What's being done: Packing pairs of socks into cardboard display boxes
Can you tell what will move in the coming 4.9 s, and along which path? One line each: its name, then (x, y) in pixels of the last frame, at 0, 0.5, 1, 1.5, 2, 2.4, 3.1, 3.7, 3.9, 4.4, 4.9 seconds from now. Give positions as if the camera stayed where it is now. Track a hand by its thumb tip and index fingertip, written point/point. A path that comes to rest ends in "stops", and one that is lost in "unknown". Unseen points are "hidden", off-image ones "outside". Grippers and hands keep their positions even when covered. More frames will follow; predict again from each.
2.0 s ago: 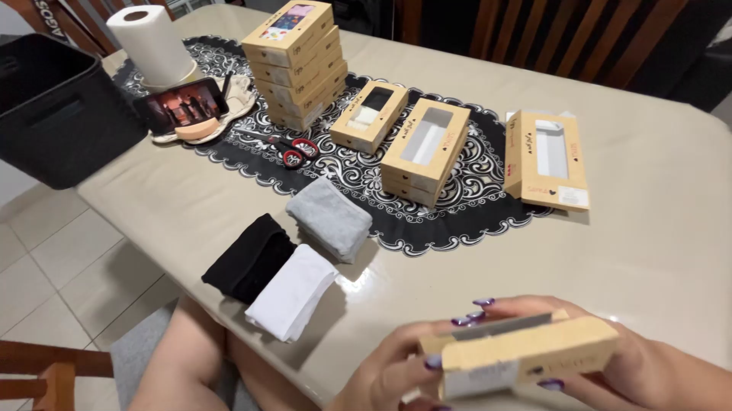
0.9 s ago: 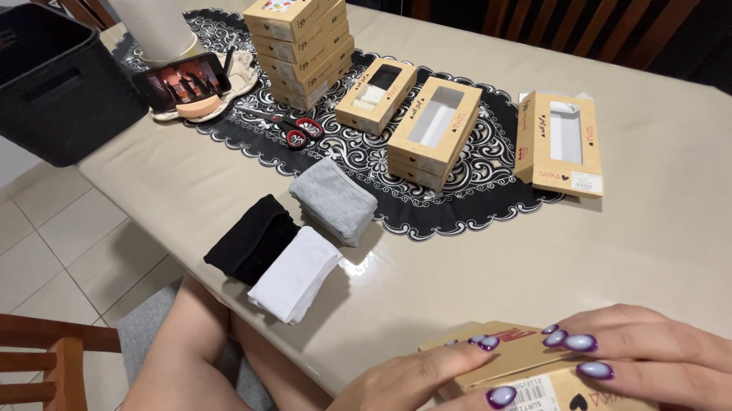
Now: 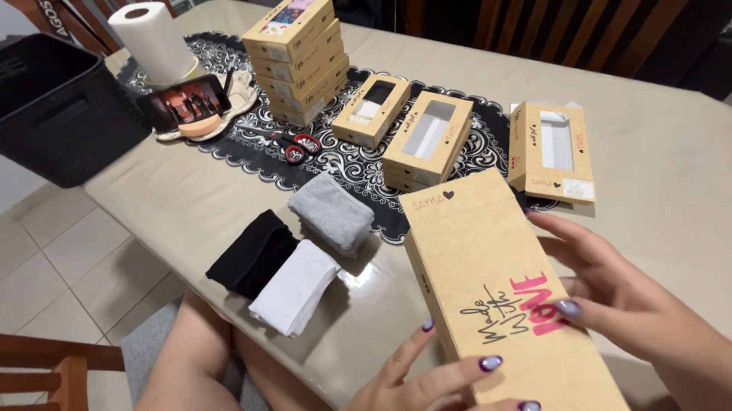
kraft cardboard window box: (503, 303) (474, 305) (514, 311) (488, 323) (510, 339) (509, 338) (500, 340) (503, 338) (502, 335) (498, 325) (459, 281)
left hand: outside/(515, 410) (450, 360)/(389, 290) (528, 372)/(519, 328) (448, 346)/(426, 300) (473, 365)/(449, 329) (473, 375)/(448, 345) (474, 365)/(461, 354) (473, 360)/(458, 351) (467, 358)/(462, 348) (462, 349)/(443, 330) (400, 316)/(385, 268)
right hand: (557, 303)/(532, 217) (533, 310)/(515, 242) (540, 372)/(521, 266) (545, 344)/(577, 300) (590, 356)/(597, 341) (595, 342)/(564, 320) (562, 375)/(553, 338) (558, 356)/(555, 341) (561, 361)/(554, 338) (543, 362)/(522, 276) (503, 294)/(479, 281)

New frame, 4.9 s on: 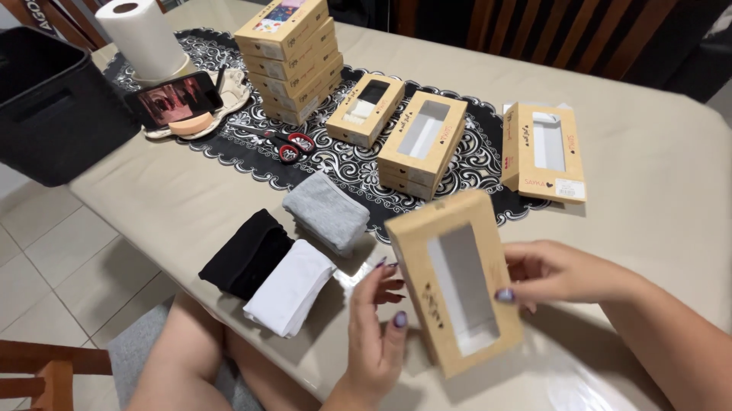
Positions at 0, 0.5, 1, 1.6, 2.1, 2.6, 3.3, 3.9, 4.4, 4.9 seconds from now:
kraft cardboard window box: (457, 283) (431, 113) (423, 121) stops
kraft cardboard window box: (546, 151) (546, 151) (546, 151) (538, 144) (519, 120) (425, 233) (450, 237) (441, 245) (438, 235) (479, 254)
left hand: (399, 319)/(383, 270) (397, 317)/(383, 275) (403, 324)/(393, 282) (410, 324)/(408, 287) (419, 301)/(402, 250) (433, 305)/(372, 247) (432, 289)/(419, 245) (441, 298)/(452, 271) (411, 281)/(426, 265) (435, 285)/(435, 264)
right hand: (501, 296)/(477, 282) (460, 121)/(460, 127) (485, 177)/(509, 133) (509, 184)/(543, 152) (518, 262)/(564, 184) (487, 343)/(514, 270) (516, 320)/(501, 247) (511, 305)/(500, 272) (525, 294)/(524, 236) (568, 281)/(591, 242)

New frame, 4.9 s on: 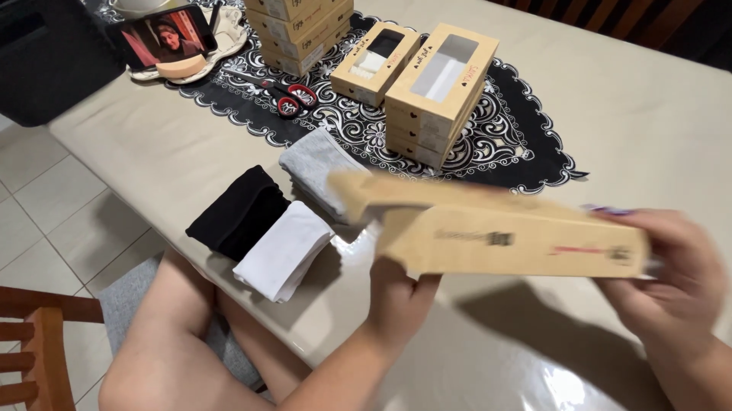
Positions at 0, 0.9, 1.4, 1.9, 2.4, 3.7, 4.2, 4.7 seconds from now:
kraft cardboard window box: (492, 228) (487, 254) (511, 280) (511, 281) (501, 279) (496, 272) stops
left hand: (438, 258)/(440, 235) (493, 338)/(521, 342) (475, 348)/(484, 349) (462, 348)/(482, 347) (472, 337)/(471, 332) (470, 350)/(468, 320) (466, 342)/(471, 331) (466, 344)/(468, 320)
right hand: (584, 263)/(618, 223) outside/(532, 379) (583, 334)/(562, 313) (585, 321)/(558, 308) (575, 322)/(551, 301) (561, 345)/(576, 290) (554, 330)/(556, 307) (553, 332)/(555, 304)

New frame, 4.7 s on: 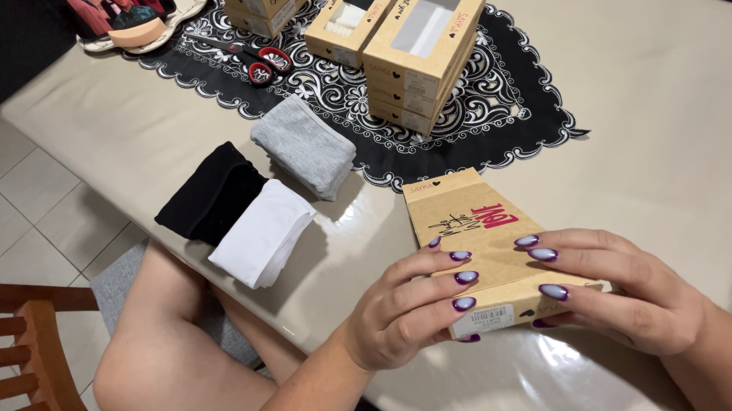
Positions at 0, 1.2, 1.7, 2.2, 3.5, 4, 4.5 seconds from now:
kraft cardboard window box: (489, 253) (487, 254) (483, 251) (482, 254) (500, 210) (537, 234) (504, 279)
left hand: (457, 330)/(458, 306) (459, 333)/(465, 306) (458, 334)/(462, 304) (468, 347)/(460, 307) (438, 290)/(380, 229) (471, 308)/(490, 299) (430, 320)/(421, 272)
right hand: (552, 312)/(555, 283) (562, 314)/(583, 268) (564, 307)/(577, 275) (550, 328)/(549, 282) (531, 298)/(568, 225) (557, 300)/(598, 224) (556, 323)/(573, 272)

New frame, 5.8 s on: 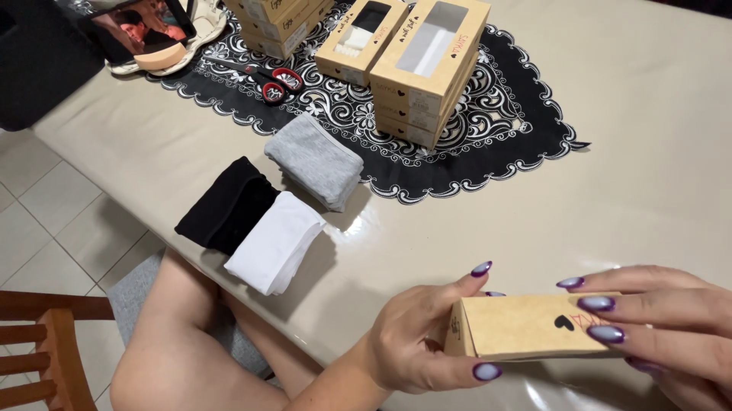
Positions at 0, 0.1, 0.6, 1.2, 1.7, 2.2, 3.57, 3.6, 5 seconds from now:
kraft cardboard window box: (532, 326) (537, 328) (533, 326) (529, 317) (528, 316) (523, 304) (439, 5) (440, 7) (417, 18)
left hand: (487, 361)/(492, 365) (491, 364)/(494, 365) (475, 361)/(481, 361) (478, 355)/(490, 343) (476, 360)/(488, 346) (467, 351)/(448, 306) (413, 267)/(421, 234) (413, 266)/(421, 235) (450, 285)/(459, 282)
right hand: (642, 351)/(610, 328) (636, 346)/(606, 335) (592, 366)/(580, 326) (592, 355)/(577, 323) (593, 355)/(573, 323) (582, 331)/(571, 297) (470, 1)/(469, 34) (468, 3)/(467, 36) (344, 228)/(338, 224)

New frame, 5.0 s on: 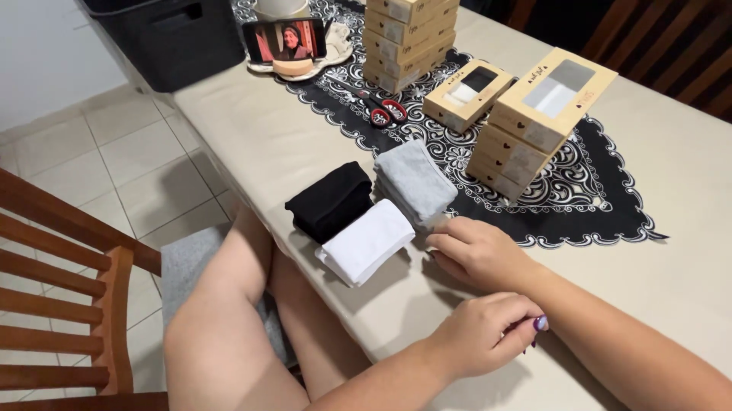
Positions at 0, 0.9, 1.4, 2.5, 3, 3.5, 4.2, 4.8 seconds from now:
kraft cardboard window box: (554, 97) (554, 97) (564, 100) (545, 249) (635, 324) (624, 301) stops
left hand: (531, 326)/(538, 326) (529, 326)/(535, 329) (528, 327)/(537, 334) (521, 294)/(499, 245) (510, 319)/(543, 287) (490, 312)/(520, 278) (493, 310)/(528, 280) (494, 311)/(528, 281)
right hand: (436, 248)/(431, 244) (522, 162)/(565, 115) (530, 168)/(558, 132) (585, 371)/(608, 310) (719, 364)/(719, 340) outside/(706, 319) (717, 349)/(708, 323) (722, 351)/(710, 322)

